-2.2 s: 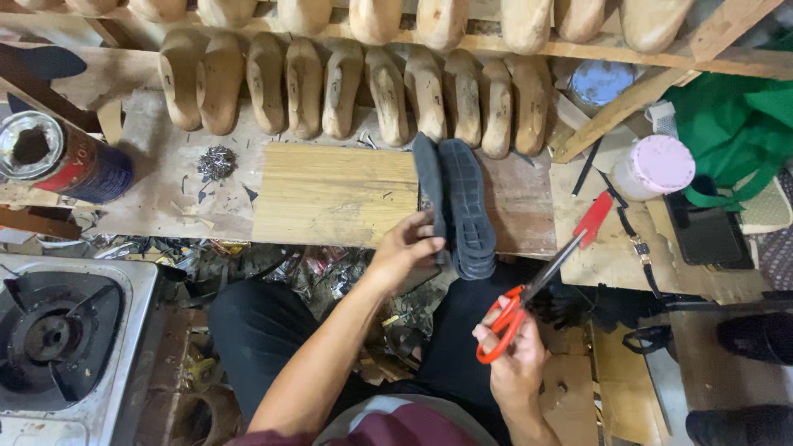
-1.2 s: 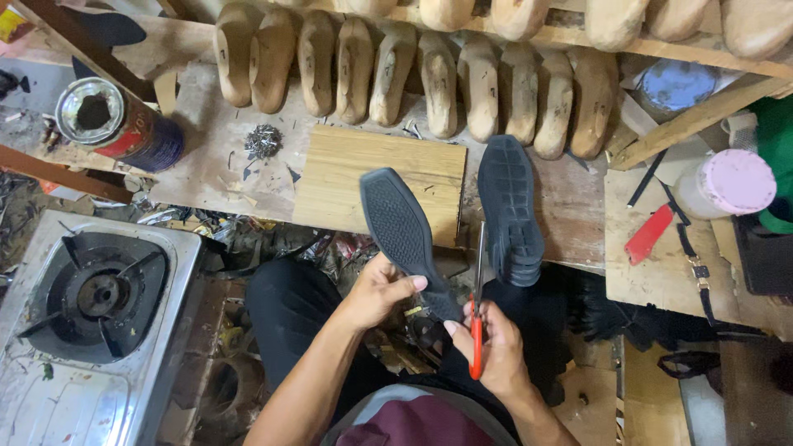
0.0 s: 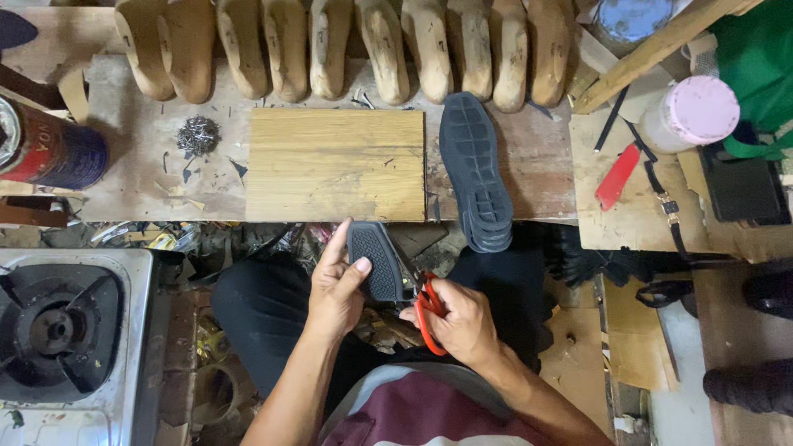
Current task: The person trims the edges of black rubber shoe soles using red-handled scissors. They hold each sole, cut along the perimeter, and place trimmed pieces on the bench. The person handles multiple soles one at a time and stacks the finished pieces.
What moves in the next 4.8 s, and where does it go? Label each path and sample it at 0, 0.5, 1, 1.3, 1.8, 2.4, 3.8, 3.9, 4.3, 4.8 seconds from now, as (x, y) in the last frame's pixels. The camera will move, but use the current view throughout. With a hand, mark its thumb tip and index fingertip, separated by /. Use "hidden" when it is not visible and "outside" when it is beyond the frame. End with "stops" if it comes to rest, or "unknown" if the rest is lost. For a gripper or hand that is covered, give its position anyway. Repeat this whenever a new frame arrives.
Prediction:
red-handled scissors: (419, 285) (545, 192) (542, 181) stops
black rubber shoe sole: (375, 260) (313, 281) (360, 247) (426, 181) (471, 169) (475, 174) (509, 217) (573, 267) (768, 387) (723, 355)
stack of black rubber soles: (476, 173) (476, 173) (476, 173) (476, 173) (476, 173) (485, 214) (535, 249) (606, 299) outside (737, 373)
stack of black rubber soles: (750, 387) (750, 387) (750, 387) (750, 387) (750, 387) (750, 387) (750, 387) (750, 387) (762, 402) (754, 400)
left hand: (366, 263)/(352, 221) (295, 223)/(316, 204) (334, 178)/(356, 163) (399, 128)/(417, 101) (444, 225)/(447, 206) (463, 189)/(451, 172) (401, 261)/(447, 230) (462, 272)/(499, 246) (659, 356)/(686, 321) (640, 336)/(654, 314)
right hand: (405, 313)/(428, 301) (528, 208)/(549, 208) (500, 236)/(517, 209) (440, 263)/(457, 228) (461, 233)/(484, 194) (509, 213)/(521, 184) (649, 337)/(775, 407) (657, 339)/(780, 409) (662, 384)/(761, 435) (644, 385)/(729, 429)

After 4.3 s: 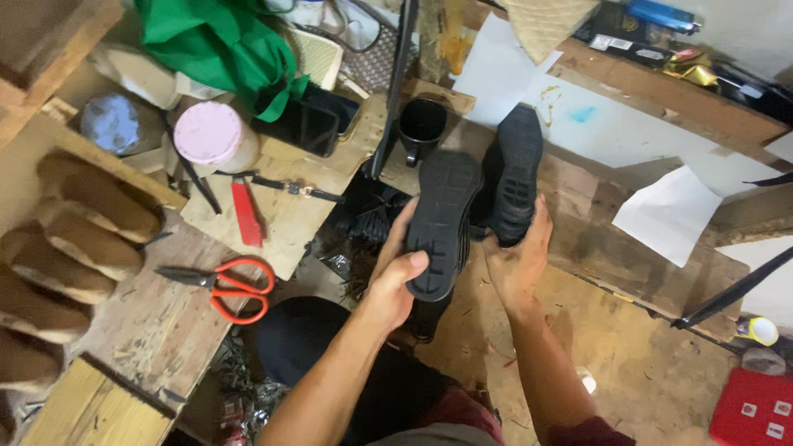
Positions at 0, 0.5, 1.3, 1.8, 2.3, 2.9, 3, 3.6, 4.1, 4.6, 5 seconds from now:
red-handled scissors: (211, 281) (211, 281) (211, 281) (211, 281) (211, 281) (211, 281) (211, 281) (211, 281) (211, 281) (211, 281) (237, 278)
black rubber shoe sole: (440, 223) (452, 194) (459, 147) (464, 143) stops
stack of black rubber soles: (451, 230) (461, 201) (455, 167) (468, 161) stops
stack of black rubber soles: (429, 320) (429, 320) (429, 320) (429, 320) (429, 320) (428, 285) (427, 283) (460, 280) (236, 361) (187, 323) (166, 328)
black rubber shoe sole: hidden hidden hidden hidden hidden hidden hidden hidden (247, 335) (203, 298) (184, 288)
left hand: (419, 259)/(424, 198) (433, 228)/(433, 195) (449, 167)/(441, 156) (386, 238)/(386, 220) (382, 283)/(385, 275) (398, 281)/(398, 275) (401, 281)/(398, 274) (414, 322)/(389, 293) (235, 339)/(236, 317) (190, 288)/(180, 293) (235, 317)/(205, 306)
right hand: (487, 225)/(542, 185) (487, 235)/(539, 197) (467, 233)/(505, 200) (467, 285)/(480, 257) (417, 288)/(432, 298) (407, 279)/(411, 283) (408, 277)/(408, 280) (457, 270)/(439, 267) (304, 300)/(299, 272) (297, 260)/(282, 238) (313, 257)/(285, 224)

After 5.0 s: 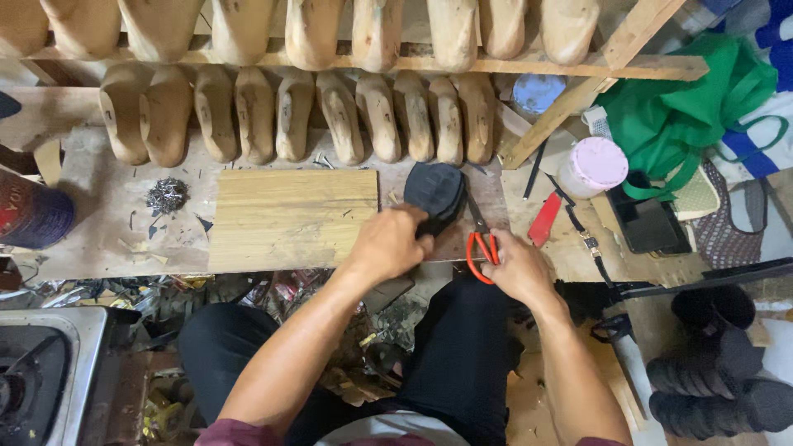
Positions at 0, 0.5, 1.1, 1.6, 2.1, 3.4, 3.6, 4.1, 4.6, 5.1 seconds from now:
red-handled scissors: (481, 230) (469, 327) (420, 353) (410, 347) (399, 353) (399, 342) (402, 343) (398, 341) (408, 348) (396, 347)
black rubber shoe sole: (431, 192) (367, 273) (310, 276) (304, 278) (296, 284) (306, 269) (311, 272) (331, 285) (334, 287) (347, 308)
left hand: (430, 240)/(420, 213) (360, 305)/(375, 279) (328, 299)/(323, 277) (326, 304)/(312, 275) (326, 312)/(314, 286) (332, 307)/(321, 275) (328, 307)/(323, 276) (351, 309)/(346, 283) (337, 299)/(335, 275) (359, 319)/(357, 297)
right hand: (487, 268)/(498, 230) (452, 360)/(457, 331) (421, 388)/(430, 365) (410, 390)/(422, 355) (405, 394)/(421, 363) (401, 385)/(416, 352) (405, 378)/(419, 360) (402, 379)/(418, 353) (415, 385)/(418, 359) (404, 383)/(411, 356)

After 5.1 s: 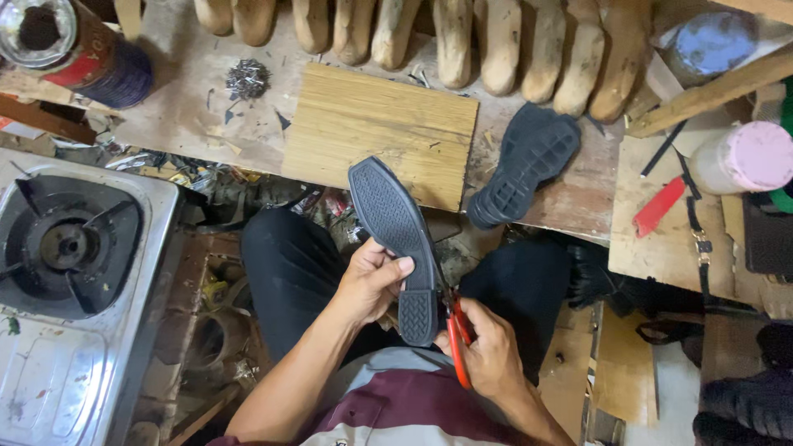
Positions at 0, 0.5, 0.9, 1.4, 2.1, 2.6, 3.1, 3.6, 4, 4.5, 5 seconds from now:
red-handled scissors: (451, 307) (464, 309) (458, 305) (444, 296) (447, 295) (453, 307) (448, 293) (449, 305) (447, 290) (467, 310) (469, 311)
black rubber shoe sole: (399, 248) (399, 246) (389, 235) (396, 249) (400, 259) (396, 269) (405, 279) (390, 248) (402, 266) (395, 273) (394, 276)
left hand: (409, 262)/(412, 240) (410, 265)/(409, 239) (388, 238)/(383, 213) (400, 257)/(398, 234) (399, 264)/(399, 238) (395, 273)/(400, 241) (404, 285)/(411, 259) (382, 247)/(391, 226) (396, 264)/(406, 246) (390, 274)/(399, 263) (391, 279)/(400, 269)
right hand: (438, 335)/(450, 311) (450, 333)/(450, 321) (436, 330)/(454, 316) (423, 322)/(450, 291) (426, 324)/(455, 301) (436, 334)/(464, 316) (431, 325)/(459, 299) (435, 332)/(451, 312) (429, 320)/(453, 297) (452, 346)/(477, 311) (456, 350)/(477, 310)

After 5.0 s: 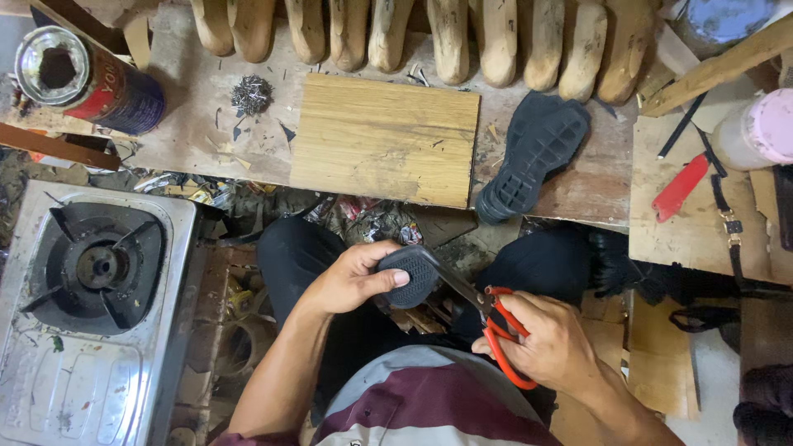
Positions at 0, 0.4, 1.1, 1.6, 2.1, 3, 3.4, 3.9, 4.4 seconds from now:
red-handled scissors: (486, 307) (490, 306) (503, 235) (468, 281) (455, 274) (472, 301) (467, 300) (474, 310) (472, 309)
black rubber shoe sole: (409, 276) (413, 278) (450, 273) (359, 231) (358, 228) (347, 228) (370, 235) (376, 235) (387, 244)
left hand: (405, 279)/(414, 269) (408, 282)/(418, 271) (424, 294)/(427, 277) (377, 249)/(376, 224) (369, 243)/(362, 217) (367, 251)/(358, 222) (389, 261)/(388, 235) (382, 258)/(387, 239) (400, 270)/(399, 236)
right hand: (474, 347)/(494, 306) (481, 347)/(501, 306) (470, 274)/(479, 264) (449, 303)/(467, 285) (434, 310)/(459, 277) (461, 335)/(478, 300) (455, 333)/(476, 297) (466, 341)/(479, 313) (462, 338)/(480, 313)

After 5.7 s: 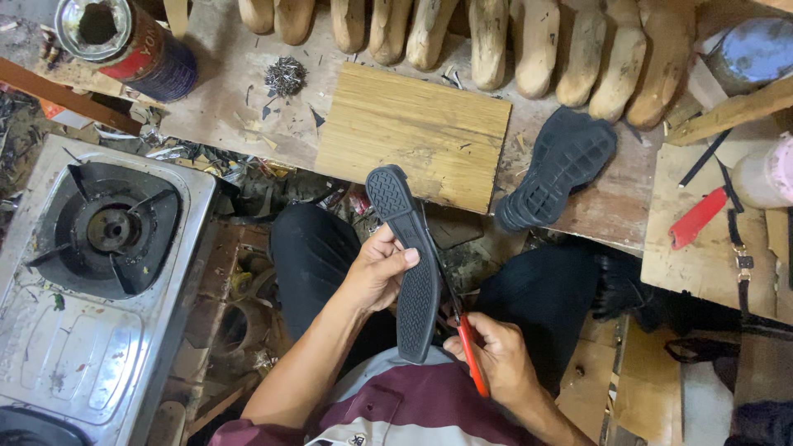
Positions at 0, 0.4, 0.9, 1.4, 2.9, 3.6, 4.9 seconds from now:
red-handled scissors: (461, 317) (474, 311) (478, 299) (462, 277) (488, 309) (483, 271) (462, 287)
black rubber shoe sole: (411, 258) (415, 255) (425, 264) (428, 266) (418, 264) (395, 272) (386, 125)
left hand: (418, 256)/(421, 234) (420, 251)/(422, 230) (396, 232)/(401, 216) (410, 258)/(418, 240) (401, 264)/(416, 249) (374, 209)/(424, 230) (380, 184)/(358, 155)
right hand: (448, 343)/(453, 329) (461, 337)/(455, 331) (456, 320)/(475, 310) (437, 309)/(469, 278) (479, 349)/(500, 315) (465, 306)/(496, 278) (450, 303)/(473, 308)

